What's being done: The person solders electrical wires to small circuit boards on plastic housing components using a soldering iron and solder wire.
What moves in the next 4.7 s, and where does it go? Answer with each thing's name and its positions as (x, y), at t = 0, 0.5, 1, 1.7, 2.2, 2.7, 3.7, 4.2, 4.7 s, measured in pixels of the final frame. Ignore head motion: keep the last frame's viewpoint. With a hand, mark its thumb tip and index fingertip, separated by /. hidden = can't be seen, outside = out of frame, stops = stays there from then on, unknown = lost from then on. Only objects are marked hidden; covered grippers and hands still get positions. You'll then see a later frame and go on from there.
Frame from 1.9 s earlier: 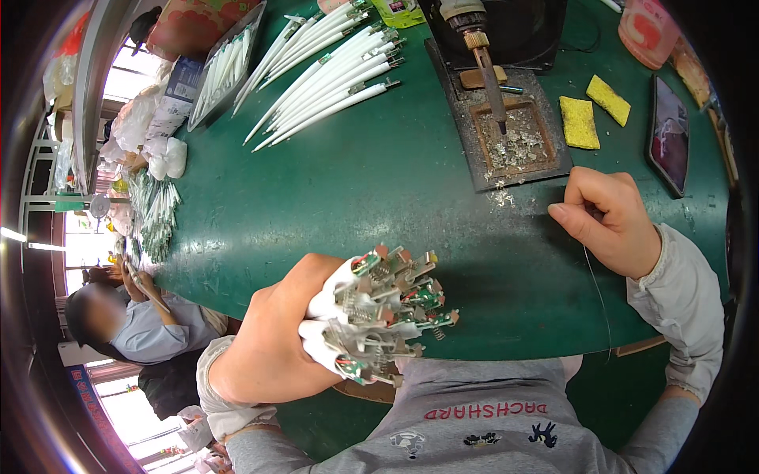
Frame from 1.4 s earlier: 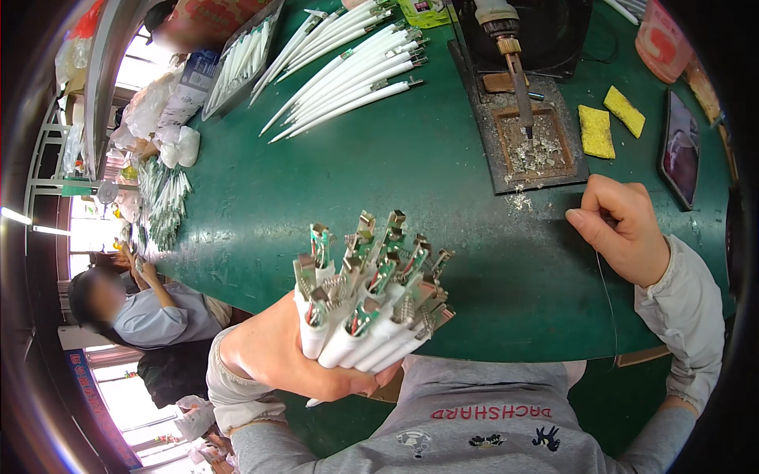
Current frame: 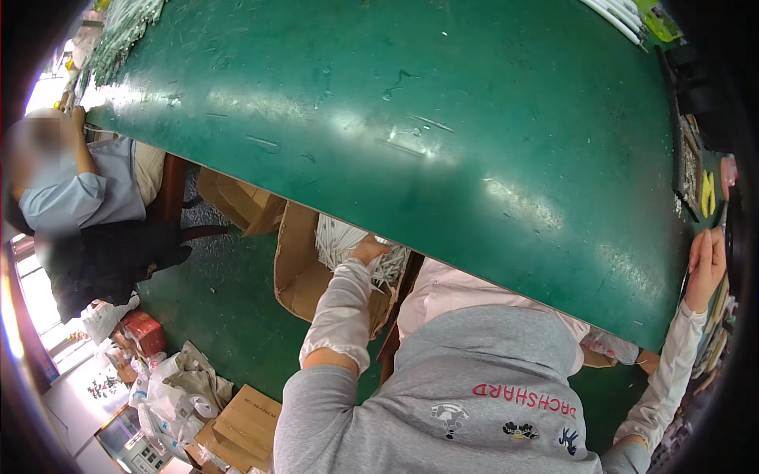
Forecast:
solder wire: hidden (672, 283) (671, 292) (679, 302) (687, 311) (699, 275) (697, 271) (694, 269) (708, 258)
white housing with circuit board: hidden hidden hidden hidden (652, 196) (665, 207) (663, 215) (657, 215) (668, 199)
left hand: (383, 247)/(379, 237) (404, 247)/(406, 223) (593, 22)/outside unknown
right hand: (707, 232)/(701, 251) (685, 224)/(687, 243) (681, 223)/(683, 238) (680, 248)/(683, 260) (684, 256)/(690, 249) (700, 250)/(697, 235) (693, 252)/(697, 229) (690, 247)/(691, 228) (709, 244)/(707, 219)

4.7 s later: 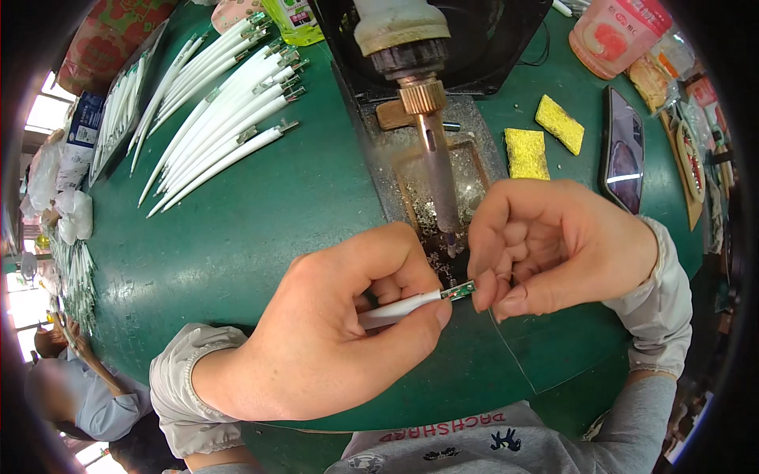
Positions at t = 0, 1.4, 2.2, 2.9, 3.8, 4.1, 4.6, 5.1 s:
solder wire: (502, 334) (512, 317) (504, 316) (503, 312) (509, 309) (511, 311) (503, 318) (498, 330)
white housing with circuit board: (368, 320) (353, 294) (356, 287) (350, 286) (357, 310) (331, 313) (349, 311) (349, 311)
white housing with circuit board: (222, 164) (222, 164) (222, 164) (222, 164) (222, 164) (222, 164) (256, 188) (353, 308)
left hand: (424, 317)/(420, 303) (425, 290)/(408, 271) (437, 271)/(411, 256) (425, 268)/(400, 254) (415, 305)/(406, 291) (418, 317)/(422, 301) (300, 180)/(297, 160) (422, 298)/(429, 285)
right hand: (504, 305)/(489, 265) (489, 283)/(495, 239) (492, 266)/(499, 235) (491, 245)/(504, 222) (487, 226)/(496, 215) (484, 228)/(492, 219) (473, 280)/(482, 260) (476, 295)/(469, 270)

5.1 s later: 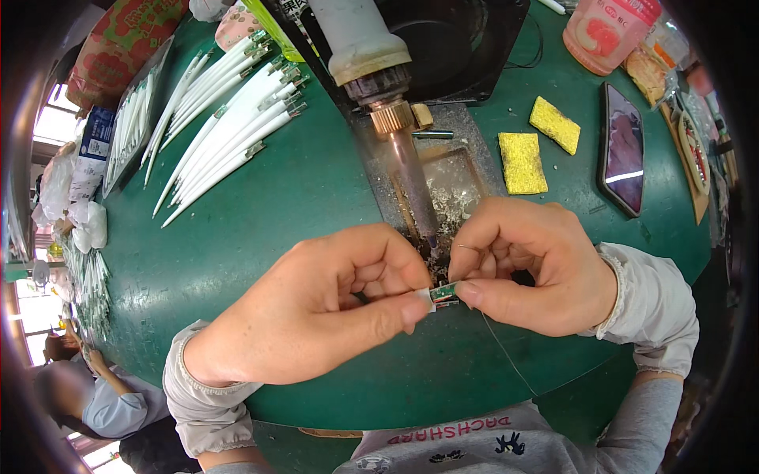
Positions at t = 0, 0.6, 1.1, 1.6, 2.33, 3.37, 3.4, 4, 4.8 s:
solder wire: (492, 332) (503, 346) (508, 348) (504, 344) (502, 343) (491, 316) (491, 316) (503, 342) (513, 355)
white housing with circuit board: (350, 310) (351, 312) (351, 305) (349, 289) (345, 289) (340, 293) (339, 291) (354, 309) (366, 310)
left hand: (416, 301)/(423, 289) (423, 308)/(416, 291) (423, 290)/(418, 280) (413, 273)/(405, 258) (414, 273)/(407, 258) (413, 277)/(395, 263) (412, 278)/(395, 263) (429, 299)/(415, 286) (417, 307)/(413, 292)
right hand: (471, 298)/(463, 274) (471, 298)/(467, 268) (470, 283)/(460, 274) (479, 292)/(459, 264) (485, 293)/(470, 256) (485, 268)/(491, 241) (485, 268)/(490, 242) (484, 303)/(470, 296) (466, 285)/(465, 272)

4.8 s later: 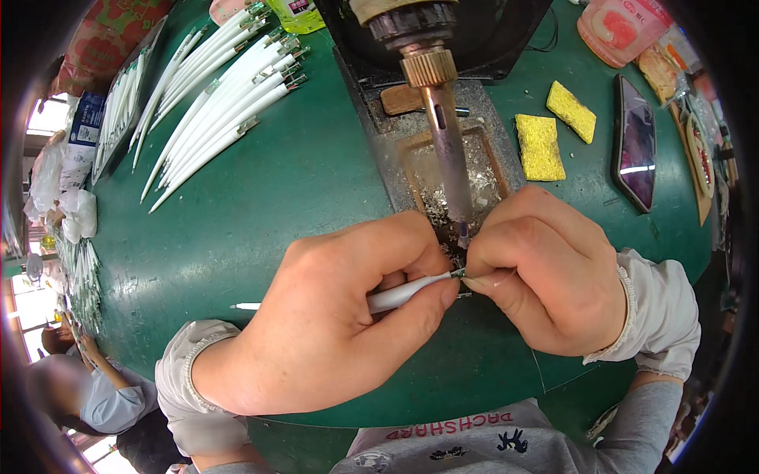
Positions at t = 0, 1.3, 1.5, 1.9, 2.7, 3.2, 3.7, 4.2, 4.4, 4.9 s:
solder wire: (533, 353) (527, 313) (528, 308) (526, 309) (524, 314) (517, 309) stops
white housing with circuit board: (374, 303) (348, 293) (350, 283) (360, 274) (366, 264) (368, 261) (356, 296) (356, 302) (357, 296) (333, 301)
left hand: (429, 299)/(424, 282) (438, 277)/(412, 262) (434, 267)/(410, 254) (433, 258)/(415, 245) (422, 249)/(418, 226) (425, 245)/(420, 221) (427, 295)/(412, 262) (426, 305)/(407, 277) (411, 297)/(402, 276) (250, 142)/(244, 125)
right hand: (483, 276)/(484, 262) (513, 271)/(526, 235) (511, 268)/(523, 233) (509, 260)/(519, 229) (504, 261)/(520, 222) (500, 259)/(517, 220) (505, 247)/(517, 217) (500, 247)/(511, 215) (501, 245)/(509, 217) (497, 250)/(510, 233)

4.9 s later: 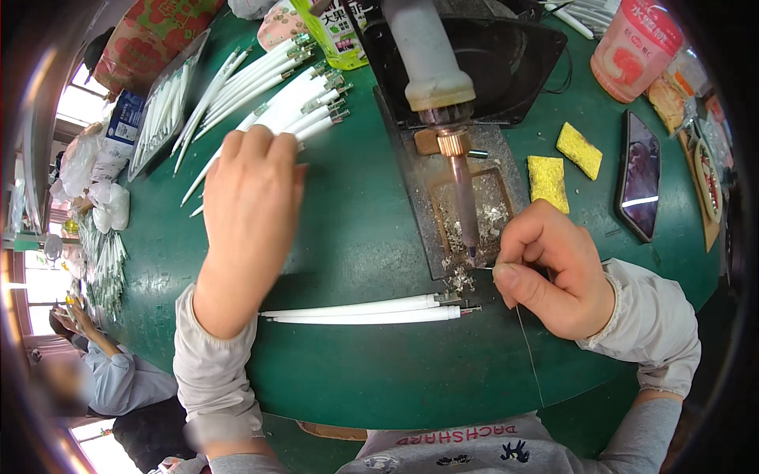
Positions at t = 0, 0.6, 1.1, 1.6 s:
solder wire: (521, 322) (495, 343) (496, 337) (498, 337)
white housing with circuit board: (243, 175) (393, 306) stops
left hand: (294, 166)/(290, 150) (422, 311)/(420, 288) (436, 318)/(433, 298) (438, 315)/(436, 296)
right hand: (502, 273)/(514, 258) (483, 306)/(482, 274) (490, 311)/(489, 284) (490, 309)/(485, 282)

